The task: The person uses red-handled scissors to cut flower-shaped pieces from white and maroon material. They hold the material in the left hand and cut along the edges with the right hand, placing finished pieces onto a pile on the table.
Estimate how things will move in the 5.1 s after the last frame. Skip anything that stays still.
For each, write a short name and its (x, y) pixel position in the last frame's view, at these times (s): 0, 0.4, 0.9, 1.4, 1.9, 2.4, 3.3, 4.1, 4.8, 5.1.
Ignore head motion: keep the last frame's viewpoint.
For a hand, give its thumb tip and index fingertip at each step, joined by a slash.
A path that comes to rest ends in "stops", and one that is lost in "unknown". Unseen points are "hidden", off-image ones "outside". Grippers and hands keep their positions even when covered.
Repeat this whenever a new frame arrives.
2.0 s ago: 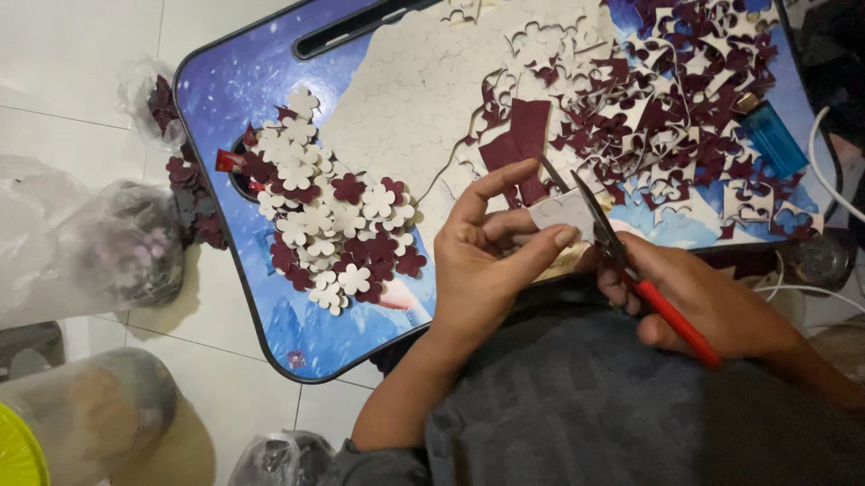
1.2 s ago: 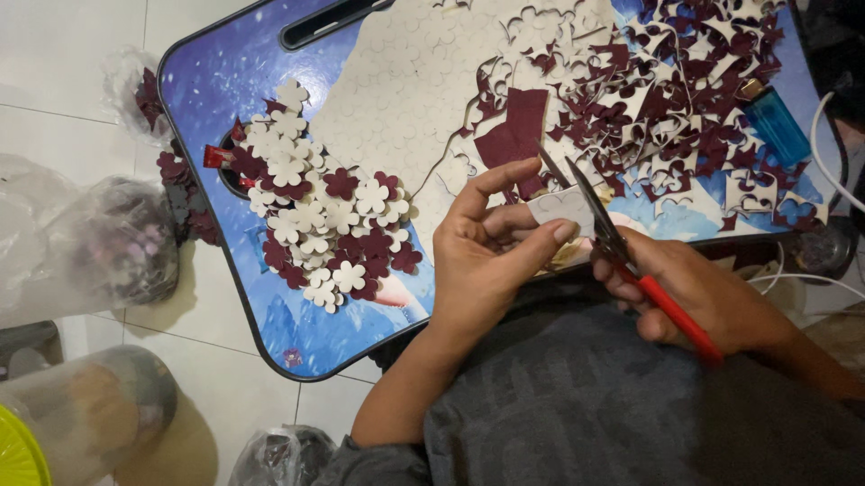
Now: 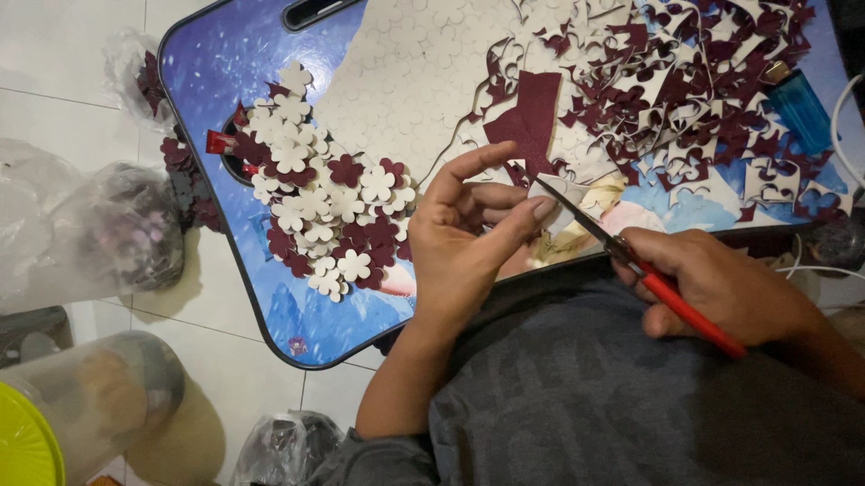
small white and maroon piece of material: (554, 200) (578, 213) (590, 209) (595, 208) (596, 228) (577, 222) (551, 211) (560, 183) (560, 187) (551, 185)
left hand: (535, 206)/(507, 151) (571, 222)/(555, 186) (594, 223)/(578, 203) (581, 207)/(570, 185) (589, 224)/(577, 193) (565, 223)/(551, 188) (532, 205)/(512, 170) (563, 196)/(548, 174) (570, 207)/(529, 152) (558, 204)/(518, 147)
right hand: (635, 329)/(626, 284) (659, 314)/(587, 254) (658, 304)/(598, 272) (657, 304)/(603, 270) (674, 314)/(592, 244) (668, 311)/(600, 269) (664, 306)/(645, 294) (651, 293)/(594, 259) (667, 300)/(604, 262) (657, 304)/(602, 269)

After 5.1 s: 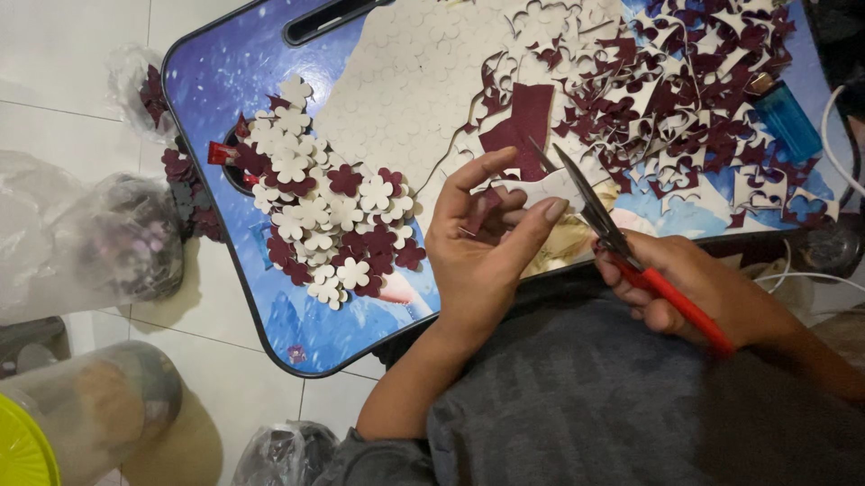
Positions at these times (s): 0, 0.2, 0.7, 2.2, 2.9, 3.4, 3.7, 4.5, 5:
small white and maroon piece of material: (546, 193) (543, 195) (541, 192) (579, 200) (581, 203) (585, 203) (590, 205) (562, 193) (544, 193)
left hand: (553, 212)/(514, 157) (544, 205)/(503, 152) (524, 202)/(484, 150) (587, 222)/(573, 202) (581, 219)/(538, 147) (581, 217)/(541, 150) (585, 219)/(556, 158) (549, 206)/(504, 143) (523, 192)/(482, 139)
right hand: (651, 309)/(598, 275) (652, 314)/(613, 285) (647, 318)/(636, 298) (644, 307)/(588, 263) (664, 306)/(575, 235) (662, 305)/(583, 258) (665, 304)/(595, 268) (658, 302)/(608, 280) (647, 308)/(607, 283)

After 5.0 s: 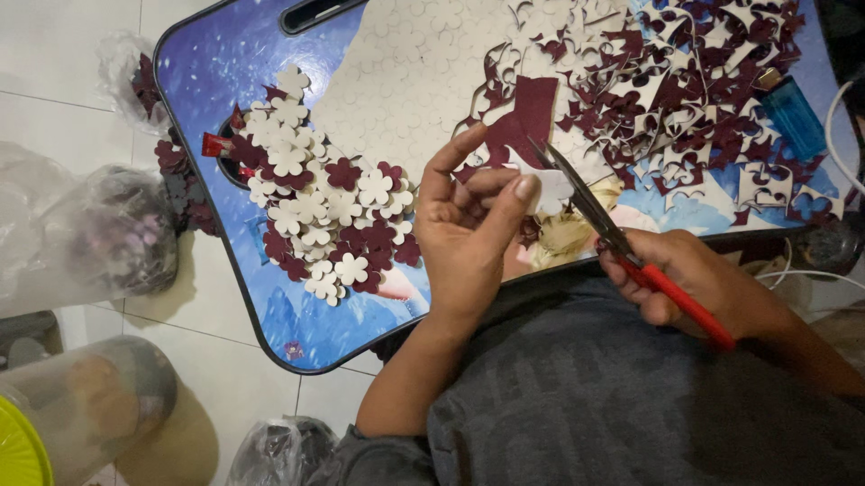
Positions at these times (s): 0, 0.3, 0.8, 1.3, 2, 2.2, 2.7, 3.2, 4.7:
small white and maroon piece of material: (546, 189) (546, 187) (562, 206) (546, 200) (538, 190) (537, 191) (556, 195) (571, 199) (554, 204)
left hand: (525, 188)/(484, 133) (549, 199)/(496, 135) (564, 222)/(502, 129) (541, 207)/(468, 124) (534, 203)/(428, 130) (527, 201)/(423, 121) (554, 216)/(480, 129) (582, 220)/(528, 138) (553, 218)/(484, 127)
right hand: (649, 305)/(607, 280) (642, 309)/(611, 275) (660, 315)/(589, 252) (649, 319)/(622, 288) (643, 317)/(626, 290) (639, 318)/(631, 290) (653, 306)/(603, 272) (644, 306)/(588, 262) (644, 312)/(613, 284)

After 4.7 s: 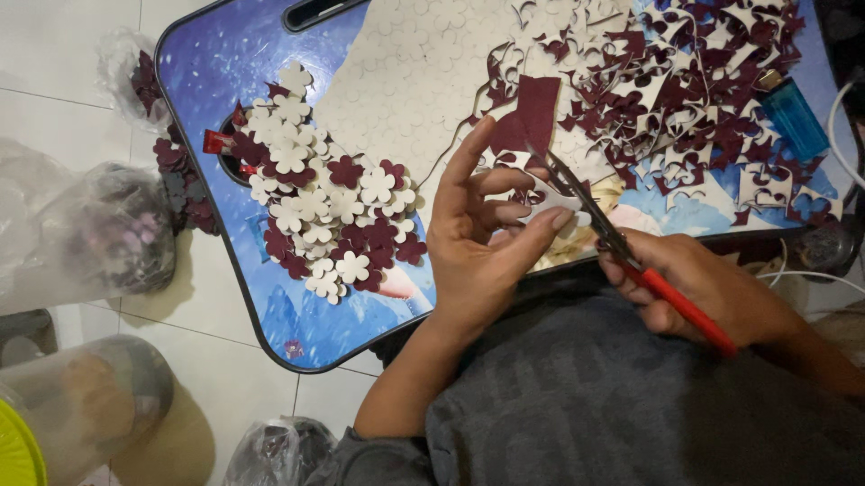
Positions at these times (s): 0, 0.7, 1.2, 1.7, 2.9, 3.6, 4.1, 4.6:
small white and maroon piece of material: (556, 204) (530, 198) (538, 199) (536, 190) (495, 170) (558, 201) stops
left hand: (554, 218)/(485, 126) (532, 204)/(461, 121) (558, 212)/(483, 122) (548, 211)/(497, 129) (495, 187)/(486, 152) (551, 222)/(511, 147) (555, 225)/(518, 149) (557, 225)/(520, 149)
right hand: (644, 311)/(613, 284) (661, 302)/(625, 272) (646, 309)/(609, 269) (656, 301)/(612, 269) (621, 314)/(604, 261) (650, 321)/(574, 249) (653, 324)/(579, 255) (644, 318)/(590, 262)

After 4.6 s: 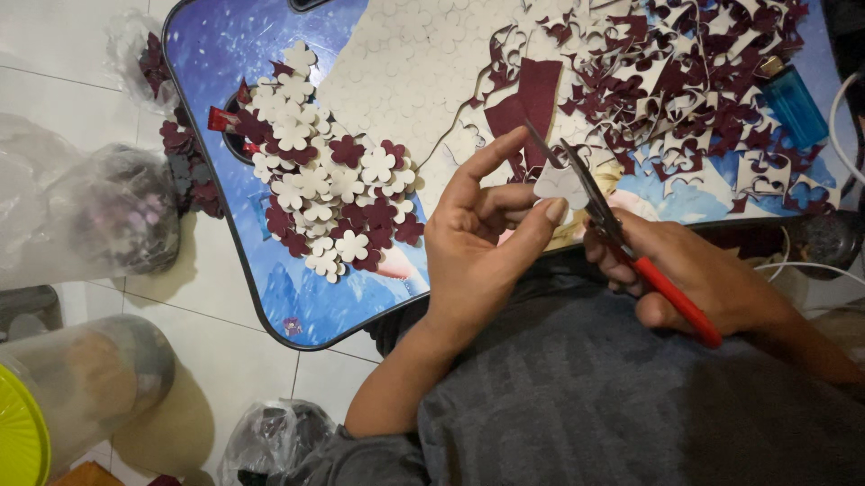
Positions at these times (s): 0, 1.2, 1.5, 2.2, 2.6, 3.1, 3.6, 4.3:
red-handled scissors: (623, 246) (625, 250) (624, 250) (620, 242) (614, 237) (610, 233) (622, 239) (625, 255)
small white and maroon piece of material: (561, 186) (553, 183) (549, 185) (570, 192) (573, 197) (571, 191) (579, 210) (552, 213)
left hand: (555, 209)/(521, 134) (531, 198)/(482, 120) (527, 194)/(478, 120) (564, 213)/(540, 164) (578, 220)/(554, 169) (570, 202)/(544, 160) (575, 219)/(534, 143) (548, 223)/(515, 133)
right hand: (638, 303)/(589, 251) (644, 319)/(621, 278) (640, 318)/(623, 277) (665, 302)/(573, 246) (656, 300)/(586, 264) (644, 299)/(577, 244) (657, 299)/(571, 228) (642, 307)/(604, 275)

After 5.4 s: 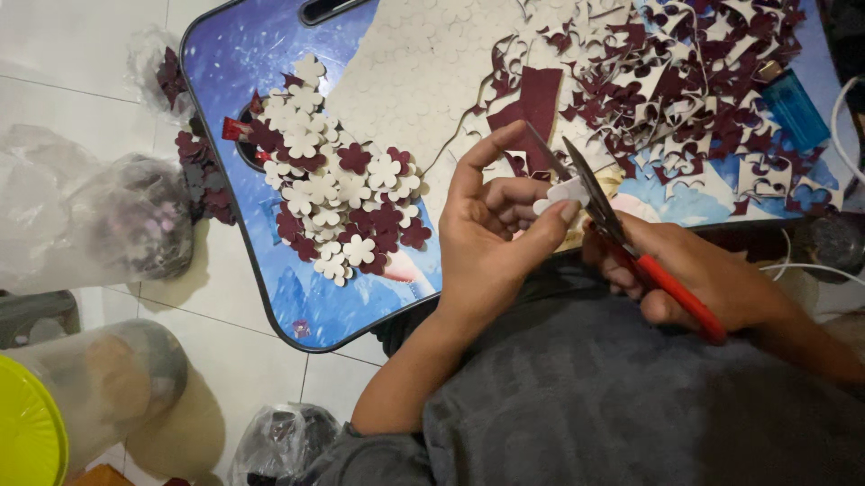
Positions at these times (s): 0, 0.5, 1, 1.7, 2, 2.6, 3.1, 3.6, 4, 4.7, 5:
small white and maroon piece of material: (564, 198) (556, 198) (544, 191) (556, 198) (551, 202) (547, 199) (583, 189) (587, 191) (585, 189) (587, 205) (582, 206)
left hand: (564, 214)/(517, 131) (557, 213)/(496, 118) (537, 203)/(469, 110) (558, 211)/(498, 116) (554, 217)/(487, 113) (540, 207)/(489, 115) (583, 213)/(558, 164) (586, 210)/(565, 179) (587, 212)/(565, 181) (588, 215)/(574, 188) (578, 217)/(566, 181)
right hand: (655, 304)/(585, 251) (657, 304)/(607, 271) (657, 306)/(629, 283) (643, 308)/(596, 265) (653, 315)/(622, 283) (645, 315)/(605, 273) (665, 300)/(572, 253) (658, 300)/(572, 238) (654, 295)/(583, 246) (664, 302)/(575, 218) (664, 297)/(572, 222)

